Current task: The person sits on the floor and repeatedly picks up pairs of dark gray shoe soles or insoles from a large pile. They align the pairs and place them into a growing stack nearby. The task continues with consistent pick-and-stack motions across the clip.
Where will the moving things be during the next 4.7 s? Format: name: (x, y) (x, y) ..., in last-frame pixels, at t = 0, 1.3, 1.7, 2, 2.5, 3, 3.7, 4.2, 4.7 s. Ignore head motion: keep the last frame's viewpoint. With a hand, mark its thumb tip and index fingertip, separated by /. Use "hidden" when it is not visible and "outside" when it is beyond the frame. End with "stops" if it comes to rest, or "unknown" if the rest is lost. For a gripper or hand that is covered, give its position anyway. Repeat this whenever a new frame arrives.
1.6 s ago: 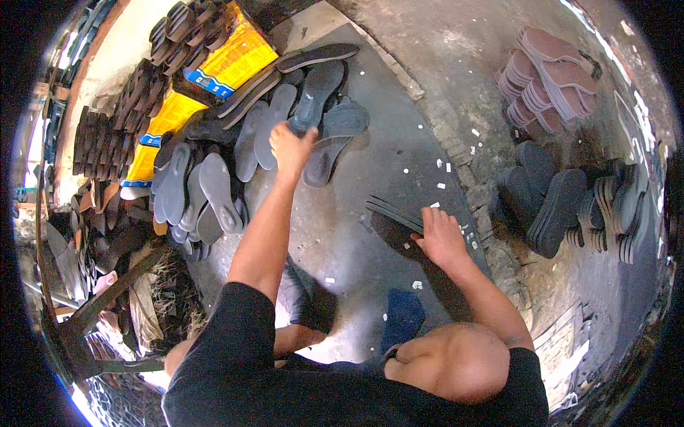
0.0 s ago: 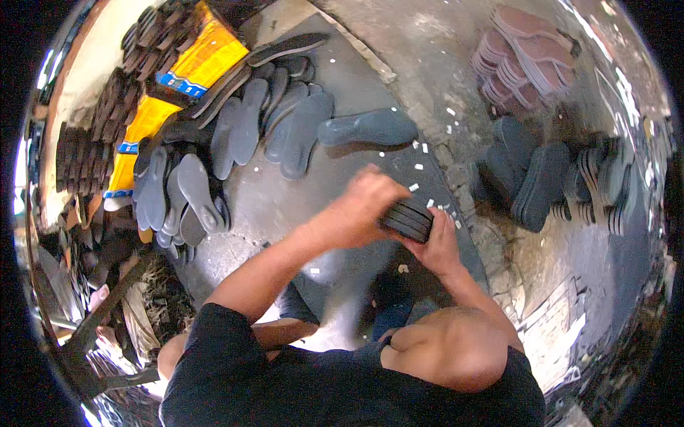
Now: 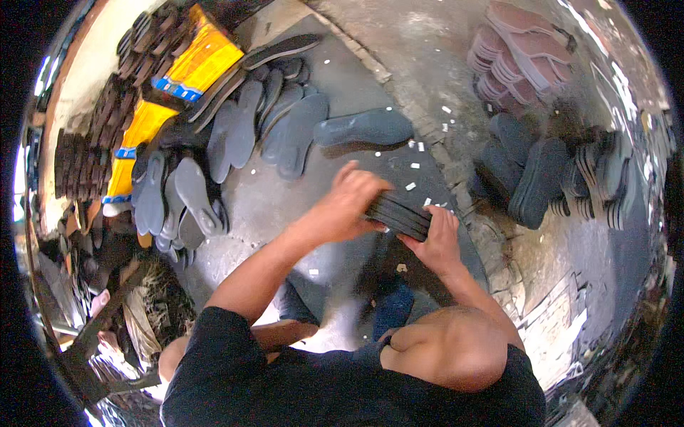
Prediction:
stack of dark gray soles: (400, 216) (520, 139) (519, 139) (516, 154) stops
stack of dark gray soles: (537, 181) (523, 170) (527, 161) (542, 180) stops
dark gray soles: (363, 129) (363, 129) (363, 129) (363, 129) (371, 129) (377, 176) (352, 147) (363, 145) (365, 153)
dark gray sole: (301, 133) (301, 133) (301, 133) (301, 133) (306, 119) (317, 133) hidden hidden hidden
gray sole: hidden hidden hidden hidden hidden hidden (220, 94) (284, 143) (303, 152)
left hand: (380, 226)/(388, 189) (499, 135)/(481, 133) (506, 135)/(488, 131) (397, 70)/(392, 47) (321, 160)/(297, 124) (333, 153)/(312, 135) (219, 92)/(197, 91) (261, 91)/(257, 102) (294, 54)/(286, 46)
right hand: (405, 236)/(425, 208) (535, 171)/(531, 179) (540, 162)/(535, 171) (559, 145)/(566, 135) (363, 151)/(359, 113) (372, 174)/(404, 162) (352, 180)/(377, 158) (358, 177)/(387, 165) (358, 174)/(384, 169)

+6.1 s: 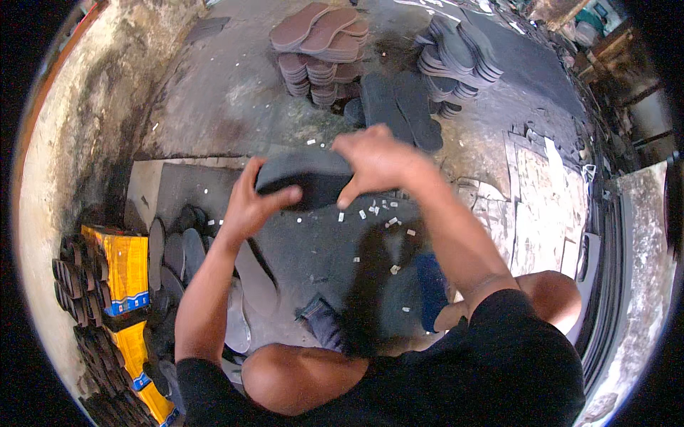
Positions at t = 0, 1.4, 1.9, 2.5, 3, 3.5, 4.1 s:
dark gray soles: (305, 179) (395, 89) stops
bundle of dark gray soles: hidden (292, 286) (298, 291) (282, 292) (273, 290) (281, 286) (262, 284)
gray sole: (256, 275) (256, 275) (256, 275) (236, 304) (264, 287) hidden hidden
left hand: (298, 193)/(278, 166) (221, 275)/(185, 279) (294, 306)/(280, 299) (254, 317)/(225, 309) (244, 291)/(235, 273) (263, 293)/(247, 282) (263, 311)/(233, 284)
right hand: (349, 205)/(343, 155) (315, 278)/(303, 272) (294, 272)/(266, 279) (307, 277)/(289, 280) (306, 278)/(270, 276) (309, 274)/(286, 270) (288, 282)/(269, 254)

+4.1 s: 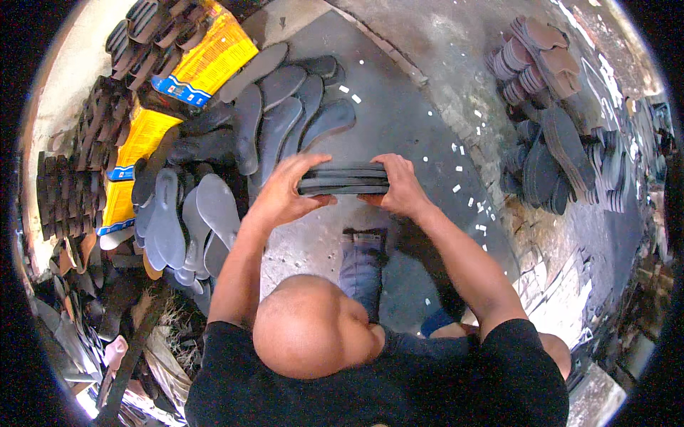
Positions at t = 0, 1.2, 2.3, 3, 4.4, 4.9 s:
bundle of dark gray soles: (342, 178) (367, 115) (530, 164) (557, 170) stops
stack of blue-gray soles: hidden hidden hidden hidden (309, 132) (364, 128)
stack of gray soles: hidden hidden hidden hidden (334, 184) (318, 189)
left hand: (325, 204)/(324, 156) (375, 119)/(365, 86) (530, 134)/(506, 118) (289, 173)/(289, 120) (317, 216)/(312, 182) (280, 132)/(273, 93)
right hand: (364, 197)/(373, 160) (378, 158)/(405, 119) (573, 189)/(560, 189) (399, 159)/(403, 137) (353, 138)/(341, 105) (388, 153)/(393, 119)

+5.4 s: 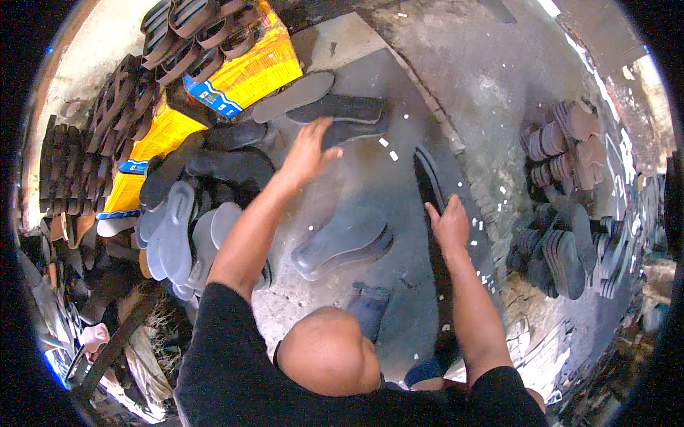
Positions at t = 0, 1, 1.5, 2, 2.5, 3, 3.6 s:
stack of blue-gray soles: (430, 181) (423, 165) (427, 157) (423, 203) (407, 203) (415, 186) (406, 194)
stack of gray soles: (342, 243) (342, 243) (342, 243) (350, 234) (379, 259) (328, 211) (341, 210)
dark gray sole: (336, 109) (327, 112) (333, 220) hidden hidden hidden hidden
dark gray sole: (358, 129) (358, 129) (348, 123) (337, 212) hidden hidden hidden
left hand: (339, 154)/(330, 118) (318, 124)/(306, 106) (326, 154)/(317, 111) (341, 231)/(313, 199) (371, 285)/(352, 250) (346, 222)/(307, 202) (338, 224)/(314, 203)
right hand: (426, 206)/(452, 195) (424, 201)/(451, 183) (424, 190)/(450, 173) (424, 237)/(451, 204) (411, 241)/(435, 212) (401, 218)/(440, 198) (402, 221)/(433, 203)

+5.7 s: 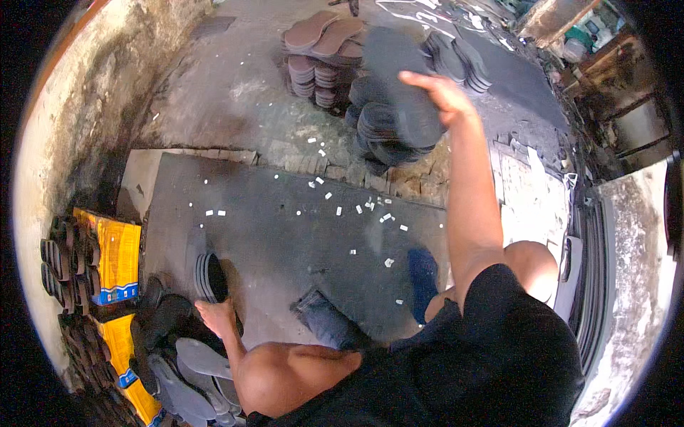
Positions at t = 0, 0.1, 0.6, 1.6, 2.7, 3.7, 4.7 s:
stack of blue-gray soles: (404, 88) (442, 92) (436, 97) (415, 88) stops
stack of gray soles: (210, 280) (214, 277) (225, 261) hidden hidden hidden hidden
light gray sole: (203, 358) (203, 358) (203, 358) (203, 358) (196, 315) (199, 304) hidden
stack of dark gray soles: hidden hidden hidden hidden hidden (242, 340) (266, 346)
left hand: (230, 295)/(208, 300) (229, 294)/(205, 298) (240, 281)/(204, 274) (222, 291)/(188, 283) (247, 363)/(229, 365) (232, 361)/(204, 367) (226, 374)/(214, 384)
right hand: (398, 87)/(402, 87) (443, 77)/(438, 84) (424, 77)/(444, 72) (415, 107)/(423, 103) (215, 314)/(217, 300) (222, 294)/(222, 285) (239, 349)/(220, 328)

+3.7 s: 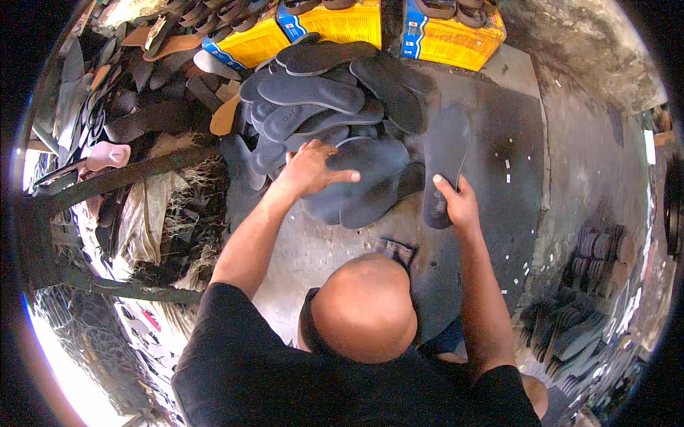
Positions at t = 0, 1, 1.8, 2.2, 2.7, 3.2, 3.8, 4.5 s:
stack of dark gray soles: (376, 194) (375, 224) (383, 241) (378, 216) (412, 205) (456, 192) (457, 187) (508, 189)
bunch of gray soles: hidden hidden (385, 164) (379, 142) (397, 157) (397, 157) (397, 157) (399, 185)
left hand: (347, 180)/(322, 137) (333, 175)/(306, 153) (356, 187)/(343, 138) (355, 166)/(330, 127) (384, 232)/(390, 197) (439, 200)/(457, 167) (429, 180)/(443, 145) (377, 212)/(361, 179)
right hand: (437, 178)/(438, 172) (368, 192)/(389, 167) (418, 241)/(400, 213) (415, 216)/(397, 185) (431, 221)/(430, 191) (441, 220)/(467, 199) (449, 216)/(478, 201) (436, 203)/(445, 199)

